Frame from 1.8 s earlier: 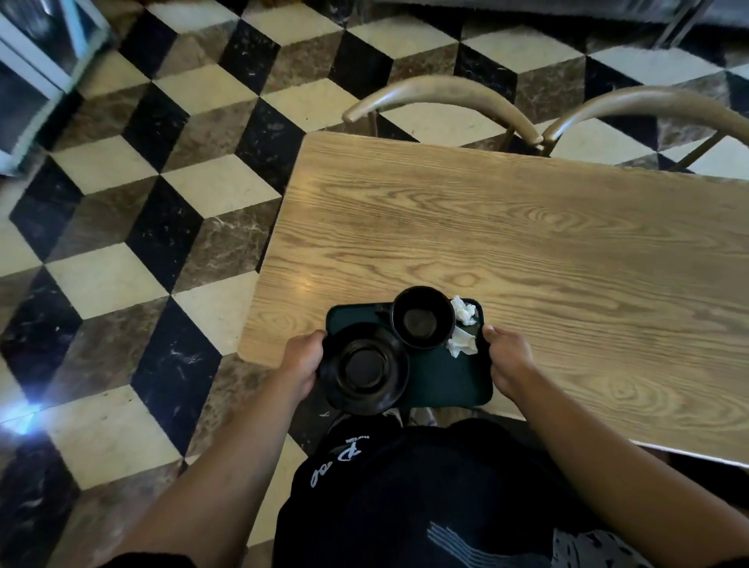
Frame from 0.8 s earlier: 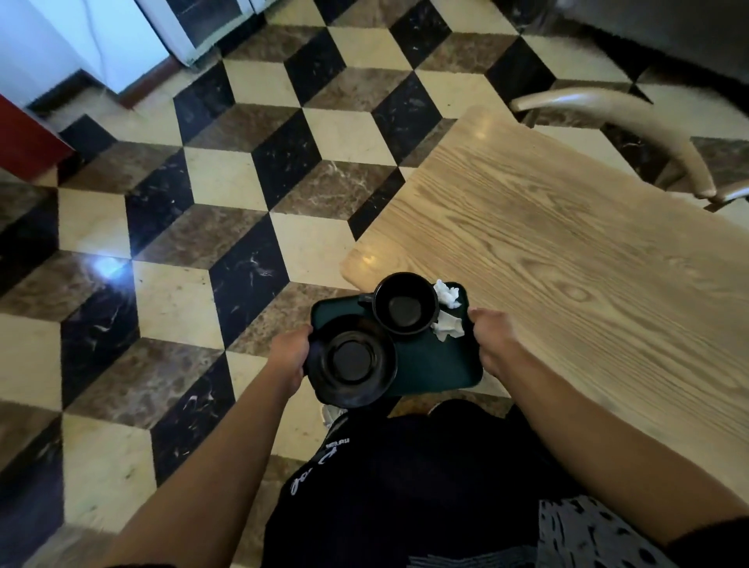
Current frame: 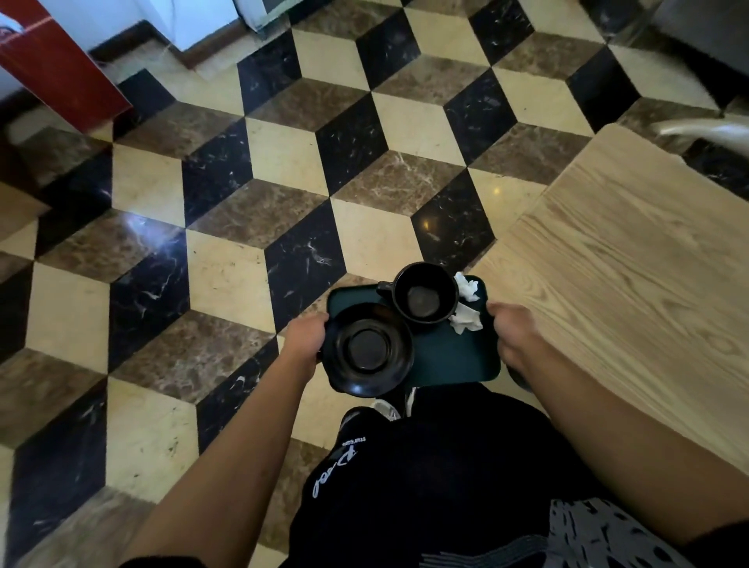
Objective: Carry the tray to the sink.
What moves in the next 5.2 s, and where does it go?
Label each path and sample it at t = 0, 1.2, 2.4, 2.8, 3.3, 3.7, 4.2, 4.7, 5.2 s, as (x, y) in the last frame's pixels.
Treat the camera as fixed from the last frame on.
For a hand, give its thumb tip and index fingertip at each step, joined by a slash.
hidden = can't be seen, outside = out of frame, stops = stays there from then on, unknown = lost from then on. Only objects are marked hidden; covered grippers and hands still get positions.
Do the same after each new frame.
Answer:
dark green tray: (412, 334) (391, 182) (414, 81) (443, 52) (500, 21) outside outside outside outside
black cup: (425, 293) (403, 150) (439, 60) (469, 34) (528, 4) outside outside outside outside
black saucer: (367, 349) (351, 190) (379, 74) (411, 44) (469, 11) outside outside outside outside
crumpled white tissue: (467, 287) (440, 146) (468, 64) (496, 40) (557, 11) outside outside outside outside
crumpled white tissue: (466, 319) (437, 172) (453, 83) (482, 57) (541, 28) (578, 6) outside outside outside
left hand: (326, 317)/(334, 322) (321, 162)/(324, 168) (370, 44)/(370, 56) (403, 15)/(403, 27) outside outside outside outside outside
right hand: (480, 308)/(472, 310) (453, 161)/(442, 165) (472, 86)/(465, 81) (502, 59)/(493, 54) (559, 30)/(547, 30) (595, 11)/(583, 11) outside outside outside

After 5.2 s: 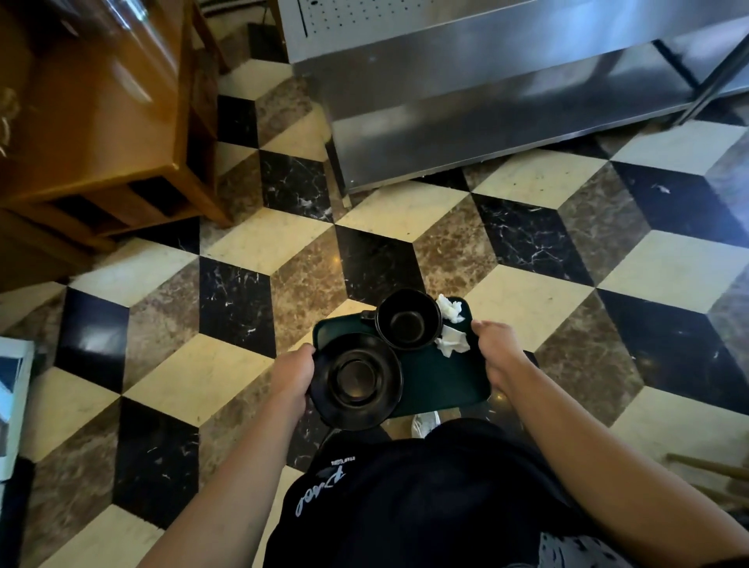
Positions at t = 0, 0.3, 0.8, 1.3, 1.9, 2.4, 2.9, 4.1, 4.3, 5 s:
dark green tray: (401, 360) (408, 304) (398, 227) (397, 169) (418, 85) (421, 43) (402, 4) outside outside (397, 0)
black cup: (408, 320) (416, 266) (410, 192) (407, 136) (424, 55) (429, 11) outside outside outside outside
black saucer: (356, 381) (364, 322) (358, 239) (359, 180) (384, 99) (388, 55) (371, 19) outside (374, 3) (374, 10)
crumpled white tissue: (451, 309) (456, 259) (445, 185) (440, 127) (455, 43) (459, 1) outside outside outside outside
crumpled white tissue: (452, 341) (456, 288) (444, 211) (439, 152) (457, 65) (460, 22) outside outside outside outside
left hand: (312, 347)/(320, 356) (325, 292)/(331, 302) (323, 211)/(329, 217) (327, 155)/(333, 164) (349, 79)/(356, 86) (354, 32)/(359, 41) outside/(346, 10) outside outside/(350, 5) (347, 8)/(352, 15)
right hand: (473, 322)/(459, 328) (477, 277)/(463, 283) (463, 200)/(452, 207) (457, 144)/(448, 150) (473, 59)/(461, 67) (473, 14)/(463, 21) outside outside outside outside

